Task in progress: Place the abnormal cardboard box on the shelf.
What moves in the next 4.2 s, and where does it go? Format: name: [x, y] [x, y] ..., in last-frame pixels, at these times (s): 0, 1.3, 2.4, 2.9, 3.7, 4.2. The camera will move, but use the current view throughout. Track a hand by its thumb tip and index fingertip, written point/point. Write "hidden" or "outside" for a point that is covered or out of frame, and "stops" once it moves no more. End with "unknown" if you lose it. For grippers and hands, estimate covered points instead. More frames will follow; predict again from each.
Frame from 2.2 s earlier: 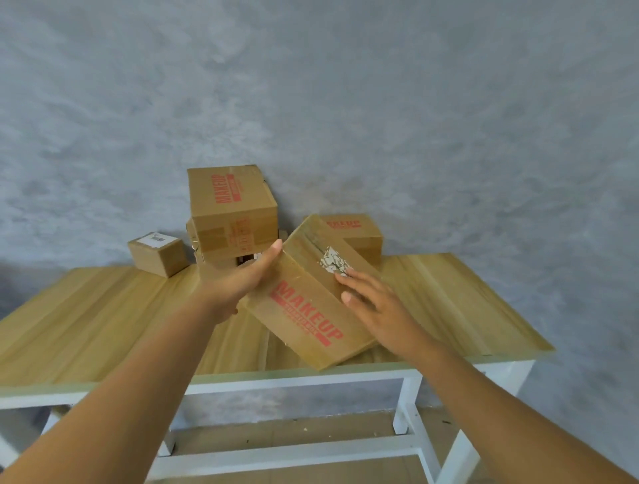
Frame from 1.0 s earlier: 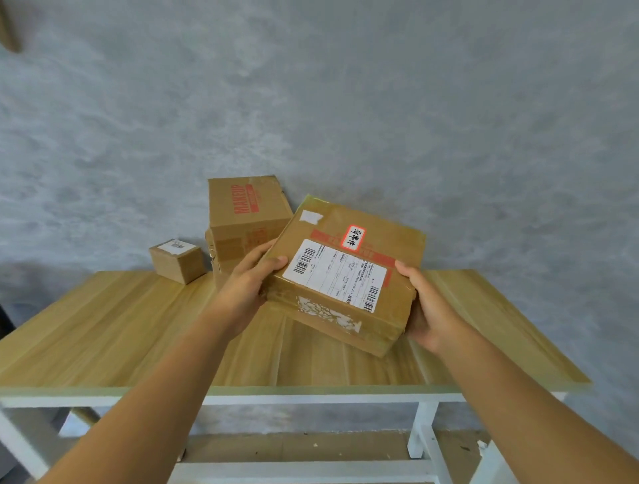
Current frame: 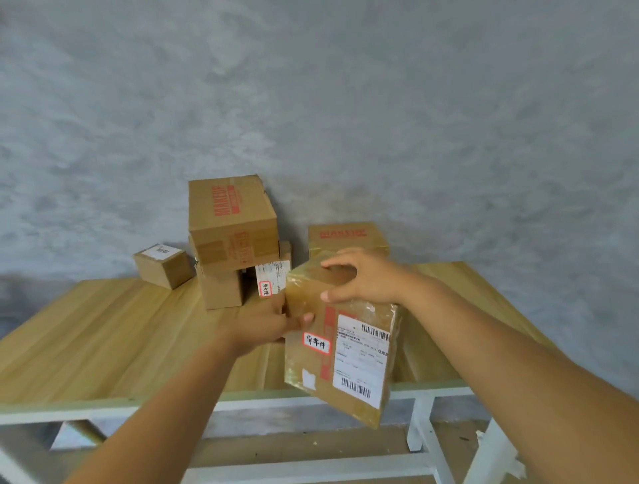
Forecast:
taped cardboard box with torn label residue: [341, 337] [396, 311] hidden hidden hidden hidden
left hand: [318, 316]/[314, 297] [354, 295]/[347, 297] unknown
right hand: [319, 295]/[320, 261] [410, 296]/[406, 296] unknown

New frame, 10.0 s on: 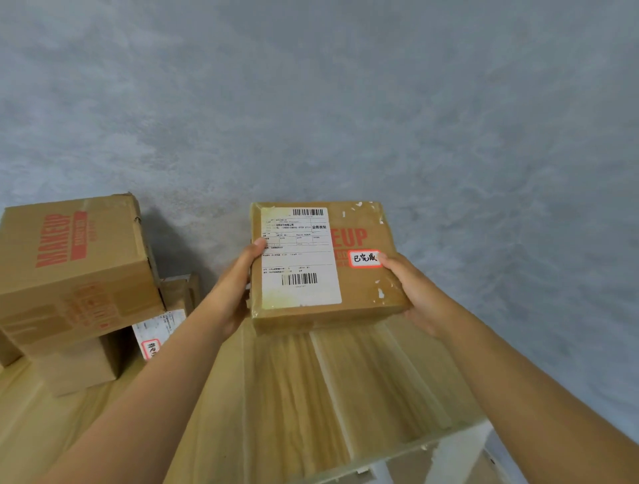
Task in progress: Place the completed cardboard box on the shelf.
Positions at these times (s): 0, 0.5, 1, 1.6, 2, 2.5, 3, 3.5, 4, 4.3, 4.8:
MAKEUP cardboard box with 已完成 sticker: [327, 266] [444, 345] hidden hidden hidden hidden hidden hidden hidden hidden hidden
left hand: [263, 241]/[279, 250] [369, 298]/[389, 310] unknown
right hand: [378, 254]/[371, 253] [564, 369]/[549, 367] unknown

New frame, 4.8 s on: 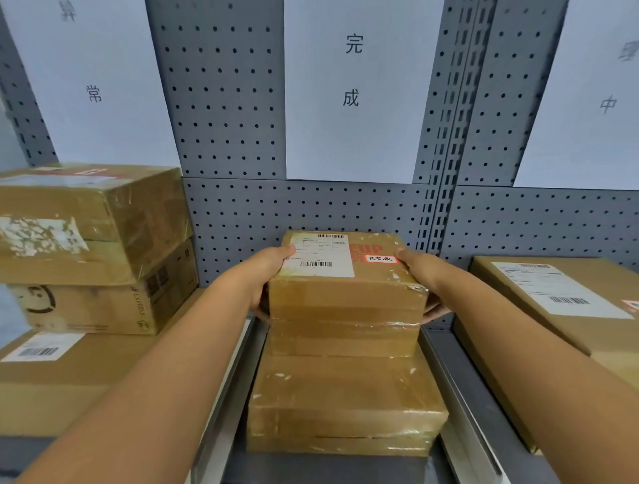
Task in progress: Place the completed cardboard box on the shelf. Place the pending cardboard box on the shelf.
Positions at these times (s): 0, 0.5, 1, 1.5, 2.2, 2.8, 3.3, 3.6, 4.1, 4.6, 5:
MAKEUP cardboard box with 已完成 sticker: [346, 291] [322, 289] [322, 289] hidden hidden hidden hidden hidden hidden hidden hidden
left hand: [297, 247]/[297, 273] [283, 240]/[272, 233] outside unknown
right hand: [398, 250]/[403, 281] [396, 227]/[396, 217] outside unknown

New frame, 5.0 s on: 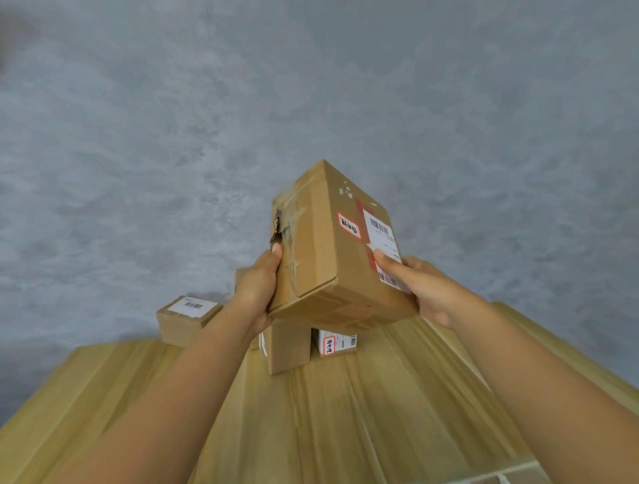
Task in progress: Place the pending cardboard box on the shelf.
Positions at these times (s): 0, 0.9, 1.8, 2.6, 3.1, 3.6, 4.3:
dented MAKEUP cardboard box with 待处理 sticker: [339, 250] [353, 218] [374, 206] [385, 246] [379, 267] [483, 328] hidden
left hand: [281, 247]/[294, 254] [365, 235]/[311, 236] [331, 206]/[320, 223] [332, 224]/[343, 246] [327, 277]/[344, 287] [438, 321]/[429, 318] unknown
right hand: [372, 254]/[373, 261] [386, 249]/[377, 255] [448, 232]/[450, 207] [452, 228]/[452, 228] [425, 247]/[438, 256] [572, 332]/[573, 320] unknown

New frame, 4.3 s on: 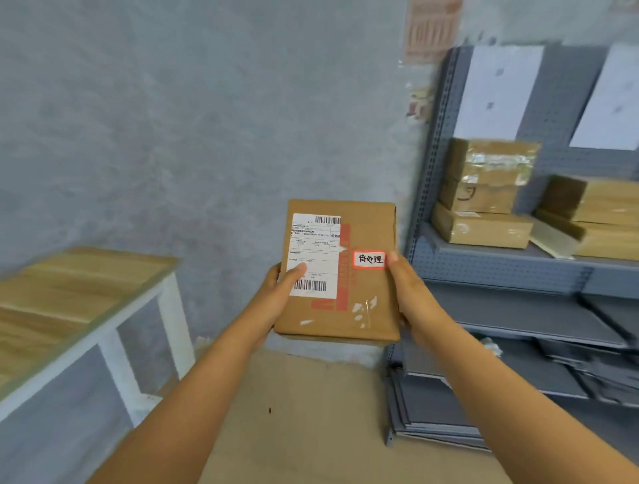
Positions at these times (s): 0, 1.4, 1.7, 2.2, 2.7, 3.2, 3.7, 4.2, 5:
dented MAKEUP cardboard box with 待处理 sticker: [338, 270] outside outside outside outside outside outside outside outside
left hand: [303, 264]/[295, 264] outside outside outside outside outside outside outside outside
right hand: [390, 247]/[381, 249] outside outside outside outside outside outside outside outside

